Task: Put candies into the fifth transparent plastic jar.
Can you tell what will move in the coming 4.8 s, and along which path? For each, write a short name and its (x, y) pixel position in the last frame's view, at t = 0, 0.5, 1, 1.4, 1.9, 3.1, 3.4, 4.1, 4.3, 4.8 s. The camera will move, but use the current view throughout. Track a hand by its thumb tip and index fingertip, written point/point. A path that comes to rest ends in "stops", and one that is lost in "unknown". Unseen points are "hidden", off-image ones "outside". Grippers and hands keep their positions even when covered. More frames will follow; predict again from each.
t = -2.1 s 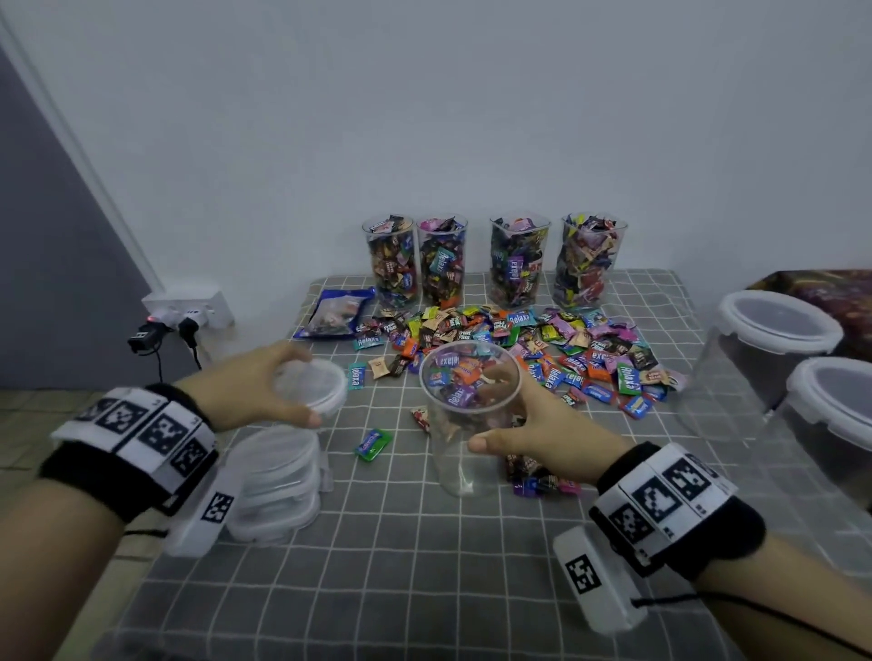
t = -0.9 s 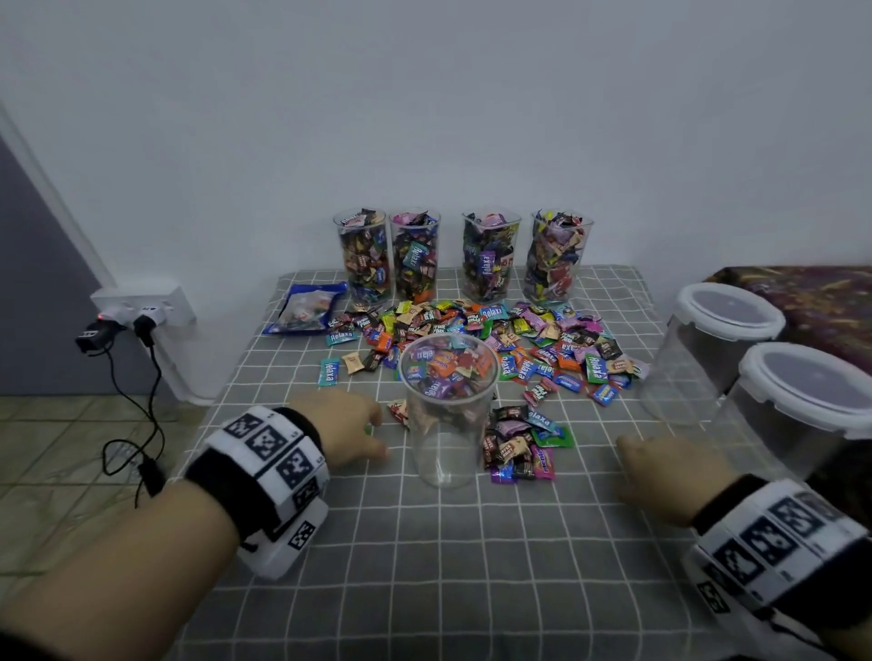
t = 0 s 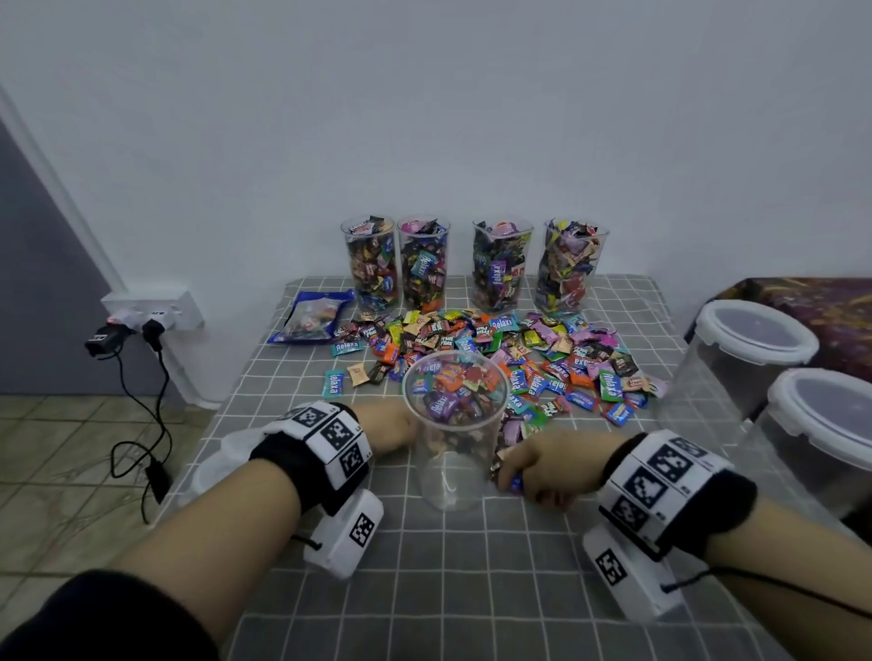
pile of colorful wrapped candies: (497, 357) (497, 357) (478, 353) (471, 351) (467, 342) (447, 350) (450, 351) (456, 356) (477, 358) (491, 362)
small cluster of wrapped candies: (511, 450) (527, 394) hidden hidden hidden hidden hidden hidden hidden hidden
left hand: (422, 432)/(421, 428) (427, 375)/(429, 379) (417, 308)/(393, 301) (442, 332)/(417, 314) (454, 335)/(438, 328) (457, 347)/(447, 326) (460, 359)/(448, 351) (436, 400)/(439, 344) (438, 413)/(437, 372) (437, 404)/(436, 394)
right hand: (531, 483)/(497, 494) (512, 386)/(498, 393) (561, 322)/(582, 324) (493, 326)/(519, 319) (496, 329)/(501, 334) unknown

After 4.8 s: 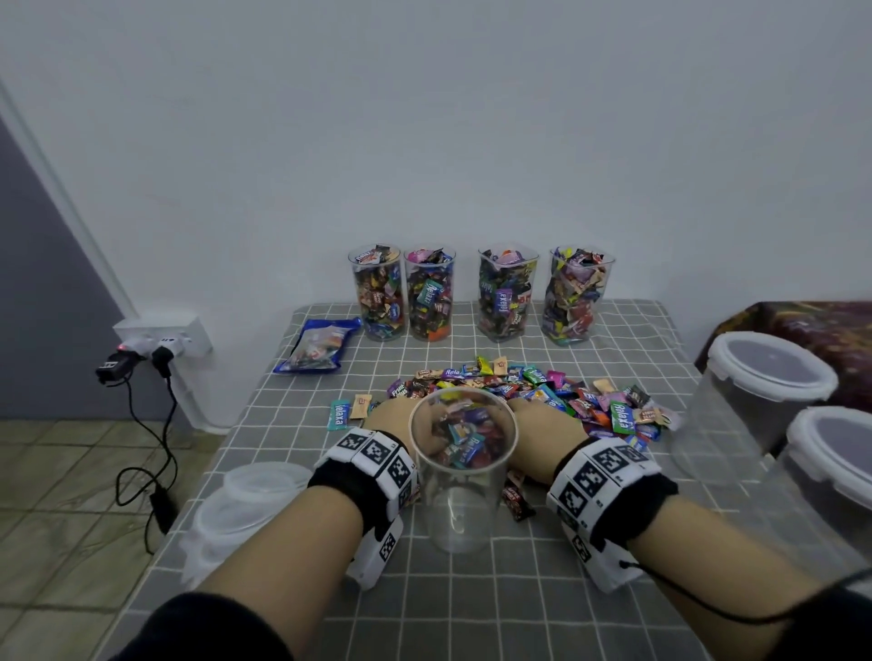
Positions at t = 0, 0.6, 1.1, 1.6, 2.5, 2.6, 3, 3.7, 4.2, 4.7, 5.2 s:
handful of wrapped candies: hidden hidden (524, 398) (502, 378) (452, 532) (452, 532) (452, 532) hidden hidden hidden hidden
handful of wrapped candies: hidden hidden hidden hidden (409, 384) (400, 372) (440, 365) (457, 514) (457, 514) hidden hidden
left hand: (443, 437)/(443, 425) (442, 405)/(436, 400) (442, 396)/(437, 395) (445, 395)/(442, 390) (419, 389)/(413, 375) (408, 376)/(403, 362) (448, 377)/(451, 360) (419, 364)/(423, 334) (433, 440)/(417, 385) (435, 438)/(440, 403) (419, 431)/(420, 438)
right hand: (494, 438)/(483, 411) (500, 416)/(500, 414) (524, 400)/(510, 388) (497, 382)/(470, 358) (447, 488)/(468, 391) (446, 488)/(470, 394) (450, 483)/(469, 392) (461, 496)/(475, 402) (504, 457)/(507, 383) (475, 466)/(486, 401) (499, 430)/(494, 429)

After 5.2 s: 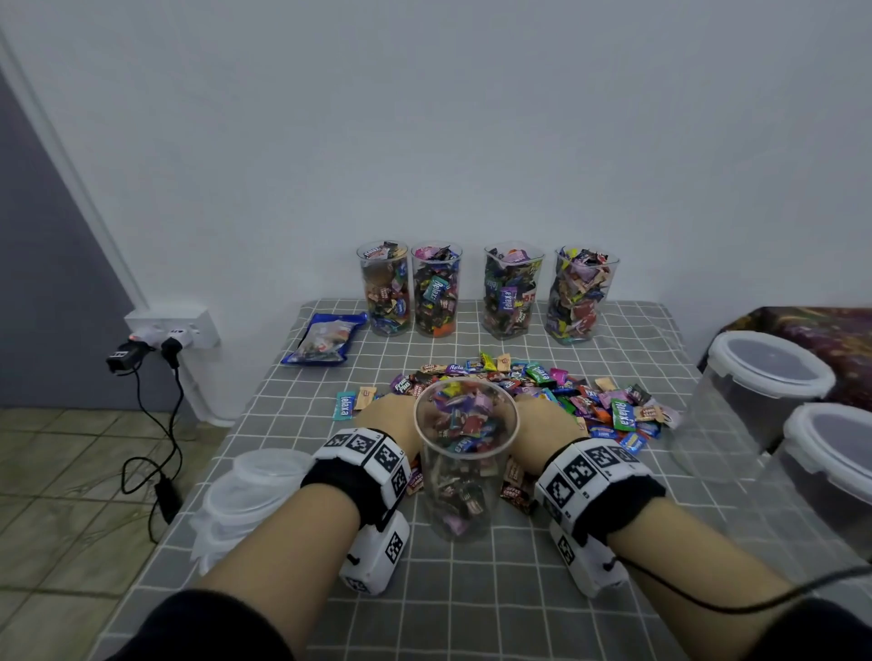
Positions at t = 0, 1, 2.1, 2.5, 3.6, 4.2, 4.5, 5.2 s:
pile of colorful wrapped candies: (507, 395) (524, 421) (524, 421) (524, 421) (524, 421) (524, 421) (524, 421) (517, 404)
handful of wrapped candies: hidden (526, 394) (455, 393) (462, 500) hidden hidden hidden hidden
handful of wrapped candies: hidden hidden (422, 335) (430, 328) (465, 397) hidden hidden hidden
left hand: (422, 424)/(423, 431) (429, 404)/(428, 394) (407, 336)/(410, 324) (411, 329)/(416, 317) (499, 395)/(501, 370) (457, 343)/(469, 339) (407, 367)/(420, 349) (435, 466)/(429, 393)
right hand: (501, 424)/(496, 423) (526, 391)/(524, 398) (467, 397)/(449, 371) (463, 415)/(479, 337) (461, 466)/(471, 386) (460, 472)/(472, 387) (505, 477)/(501, 411) (496, 487)/(500, 398)

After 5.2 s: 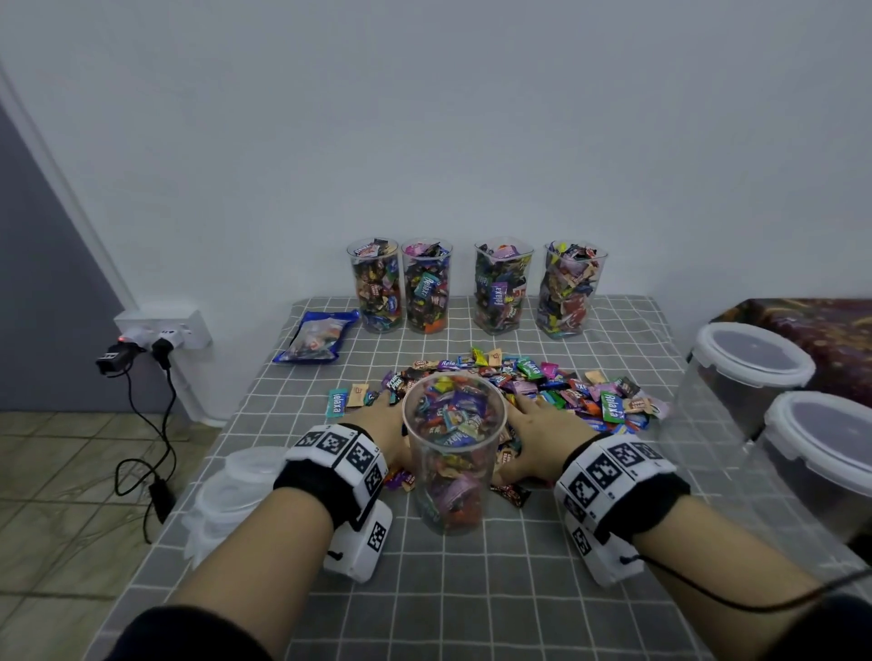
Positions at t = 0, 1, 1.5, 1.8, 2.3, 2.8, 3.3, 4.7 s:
pile of colorful wrapped candies: (501, 397) (497, 416) stops
handful of wrapped candies: hidden hidden (523, 396) (528, 361) (458, 388) (453, 493) (453, 493) hidden
left hand: (427, 461)/(421, 389) (410, 420)/(403, 433) (413, 400)/(412, 401) (417, 397)/(413, 398) (418, 395)/(414, 401) (418, 395)/(415, 399) (419, 395)/(416, 397) (482, 382)/(490, 368)
right hand: (487, 480)/(491, 392) (510, 424)/(506, 426) (524, 396)/(515, 395) (527, 366)/(512, 365) (470, 401)/(460, 402) (453, 394)/(444, 365) (443, 466)/(458, 382) (443, 462)/(462, 381)

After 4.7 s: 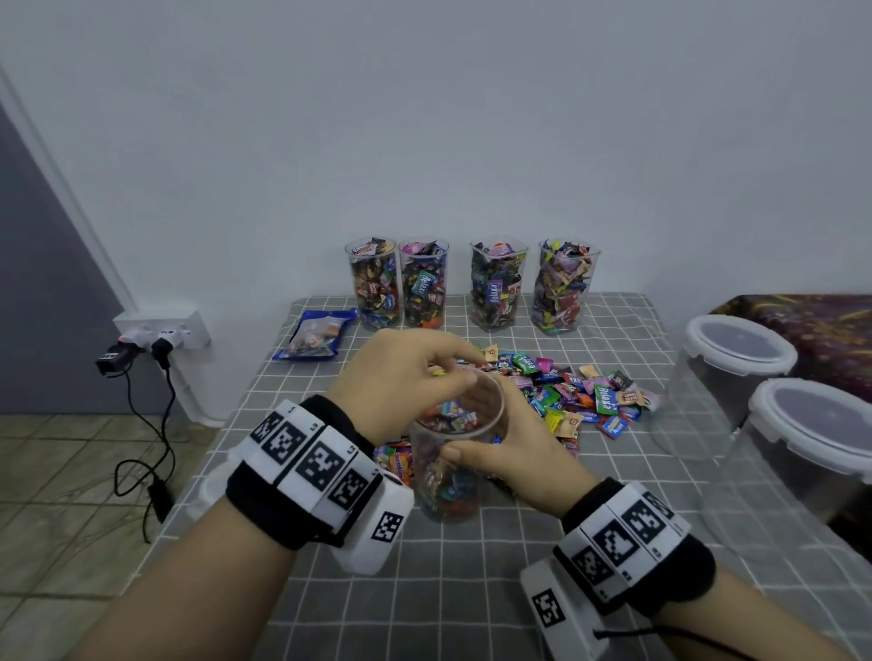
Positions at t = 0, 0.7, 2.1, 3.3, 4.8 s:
pile of colorful wrapped candies: (522, 393) (522, 393) (493, 382) (509, 401) (509, 401)
handful of wrapped candies: hidden hidden hidden (403, 371) (442, 344)
left hand: (477, 371)/(485, 358) (416, 399)/(409, 364) (433, 424)/(427, 424) (408, 366)/(405, 362) (438, 341)/(437, 334)
right hand: (441, 449)/(458, 372) (494, 461)/(492, 372) (471, 416)/(476, 414) (491, 342)/(488, 323) (459, 434)/(460, 363)

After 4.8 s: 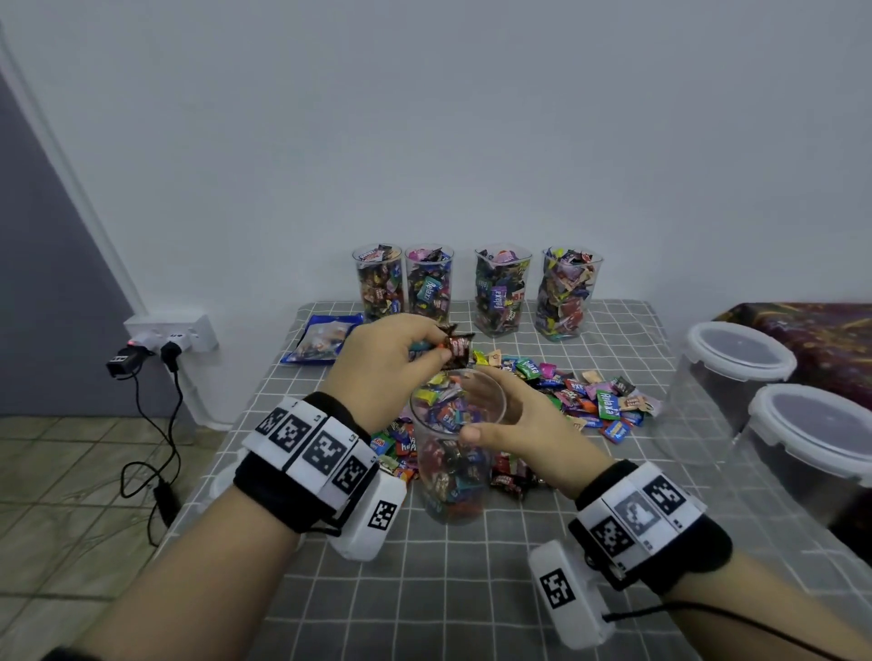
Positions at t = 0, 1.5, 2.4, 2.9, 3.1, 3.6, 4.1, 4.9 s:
pile of colorful wrapped candies: (518, 395) (501, 407) (501, 389) (505, 398) stops
handful of wrapped candies: (448, 348) (459, 461) hidden hidden hidden hidden hidden hidden
handful of wrapped candies: hidden hidden hidden hidden hidden (513, 417) (520, 370) (466, 398)
left hand: (444, 345)/(443, 338) (409, 458)/(399, 372) (417, 443)/(413, 439) (414, 416)/(412, 423) (413, 412)/(414, 419) (416, 402)/(414, 407) (423, 405)/(420, 404) (426, 401)/(423, 402)
right hand: (465, 435)/(466, 367) (508, 409)/(512, 348) (488, 473)/(478, 413) (499, 423)/(499, 422) (496, 437)/(491, 423) (507, 424)/(497, 416) (512, 372)/(511, 364) (450, 414)/(444, 380)

